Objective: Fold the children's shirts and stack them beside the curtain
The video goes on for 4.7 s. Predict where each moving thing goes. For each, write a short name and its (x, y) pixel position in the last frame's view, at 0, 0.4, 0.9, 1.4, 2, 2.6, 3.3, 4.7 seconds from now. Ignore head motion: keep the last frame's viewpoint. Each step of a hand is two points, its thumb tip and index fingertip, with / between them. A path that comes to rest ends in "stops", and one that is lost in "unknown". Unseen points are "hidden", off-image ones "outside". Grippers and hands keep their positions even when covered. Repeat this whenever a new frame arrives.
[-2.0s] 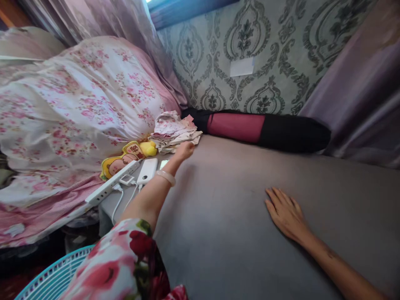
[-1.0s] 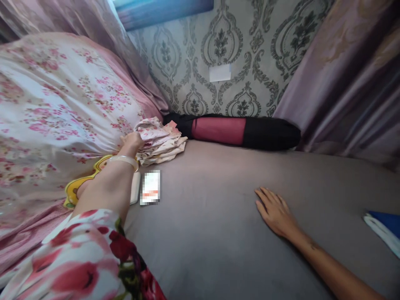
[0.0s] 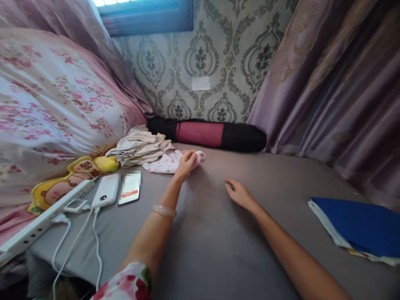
pink patterned long-sleeved child's shirt: (171, 162) (188, 172) (226, 181) (232, 190) (232, 183) (231, 182) (233, 184) (233, 187)
left hand: (197, 153)/(198, 155) (220, 171)/(221, 172) (221, 186)/(228, 176) (231, 182)/(228, 184) (222, 172)/(222, 179) (215, 182)/(216, 176) (214, 180)/(214, 181) (209, 138)/(205, 141)
right hand: (227, 186)/(223, 181) (220, 178)/(218, 169) (253, 173)/(251, 177) (246, 182)/(240, 179) (245, 175)/(243, 177) (246, 174)/(245, 177) (246, 186)/(247, 189) (281, 150)/(277, 152)

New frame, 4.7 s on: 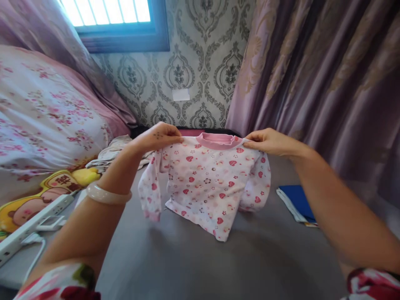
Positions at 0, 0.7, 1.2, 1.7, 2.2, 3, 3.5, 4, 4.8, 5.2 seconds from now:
pink patterned long-sleeved child's shirt: (206, 179) (211, 137) (216, 137) (222, 140) (214, 151) (206, 199) (205, 205) (208, 209) (207, 195) (209, 195)
left hand: (184, 141)/(182, 144) (189, 111)/(186, 113) (198, 107)/(195, 108) unknown
right hand: (240, 145)/(240, 148) (243, 116)/(244, 119) (249, 108)/(250, 112) (248, 111)/(247, 114) (253, 117)/(247, 117) (231, 158)/(231, 162) (224, 171)/(222, 172) (216, 170)/(217, 172) (220, 162)/(221, 160) (244, 185)/(243, 186)

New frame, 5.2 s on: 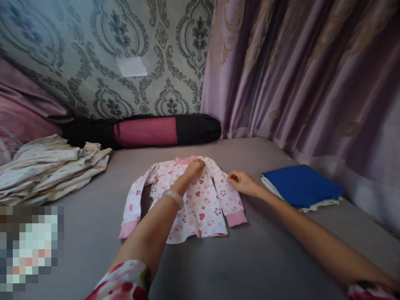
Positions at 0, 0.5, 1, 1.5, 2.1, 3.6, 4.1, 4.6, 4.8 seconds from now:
pink patterned long-sleeved child's shirt: (191, 198) (185, 196) (185, 195) (186, 194) (189, 195) (187, 192) (188, 194) (182, 197) (182, 197)
left hand: (202, 167)/(205, 167) (208, 168)/(213, 166) (210, 169)/(214, 164) (217, 171)/(216, 165) (202, 171)/(206, 166) (82, 172)/(84, 173) unknown
right hand: (228, 181)/(228, 182) (239, 208)/(234, 208) (255, 153)/(256, 153) (259, 161)/(261, 162) (208, 164)/(208, 160) (155, 172)/(154, 168) (151, 175)/(153, 167) (166, 163)/(166, 160) (210, 177)/(207, 180)

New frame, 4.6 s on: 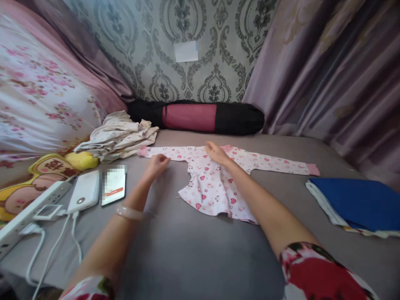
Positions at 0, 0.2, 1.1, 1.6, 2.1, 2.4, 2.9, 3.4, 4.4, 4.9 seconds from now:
left hand: (169, 159)/(167, 161) (186, 180)/(183, 183) (184, 198)/(175, 198) (189, 189)/(179, 191) (188, 168)/(186, 164) (189, 172)/(192, 166) (189, 172)/(191, 167) (188, 172)/(190, 167) (219, 203)/(219, 184) (219, 200)/(224, 199)
right hand: (206, 147)/(205, 144) (247, 168)/(243, 170) (253, 208)/(258, 212) (256, 194)/(260, 201) (251, 170)/(251, 170) (250, 172)/(251, 169) (254, 169)/(255, 167) (255, 172)/(250, 168) (230, 196)/(230, 181) (225, 208)/(222, 190)

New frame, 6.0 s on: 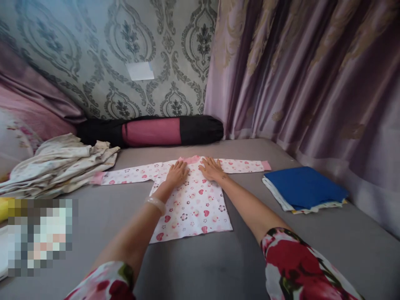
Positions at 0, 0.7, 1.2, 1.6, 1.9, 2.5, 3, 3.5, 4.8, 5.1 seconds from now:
left hand: (187, 170)/(186, 164) (187, 170)/(185, 163) (198, 168)/(201, 164) (219, 168)/(217, 164) (222, 170)/(217, 161) (222, 171)/(216, 160) (175, 168)/(174, 161) (172, 162)/(174, 159) (171, 168)/(174, 166) (171, 168)/(174, 166)
right hand: (200, 166)/(203, 160) (224, 156)/(224, 153) (257, 167)/(260, 163) (259, 164)/(264, 160) (261, 141)/(260, 140) (219, 133)/(219, 133) (196, 148)/(196, 148) (176, 164)/(176, 171) (201, 165)/(209, 158) (202, 164)/(209, 159)

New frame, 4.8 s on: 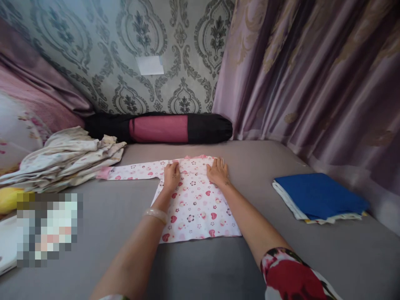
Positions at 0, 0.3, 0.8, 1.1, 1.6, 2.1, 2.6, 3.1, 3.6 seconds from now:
left hand: (177, 167)/(180, 164) (177, 167)/(180, 164) (176, 166)/(179, 164) (176, 166)/(179, 164) (185, 166)/(182, 162) (188, 170)/(188, 163) (192, 171)/(189, 163) (192, 171)/(189, 163) (190, 168)/(186, 162)

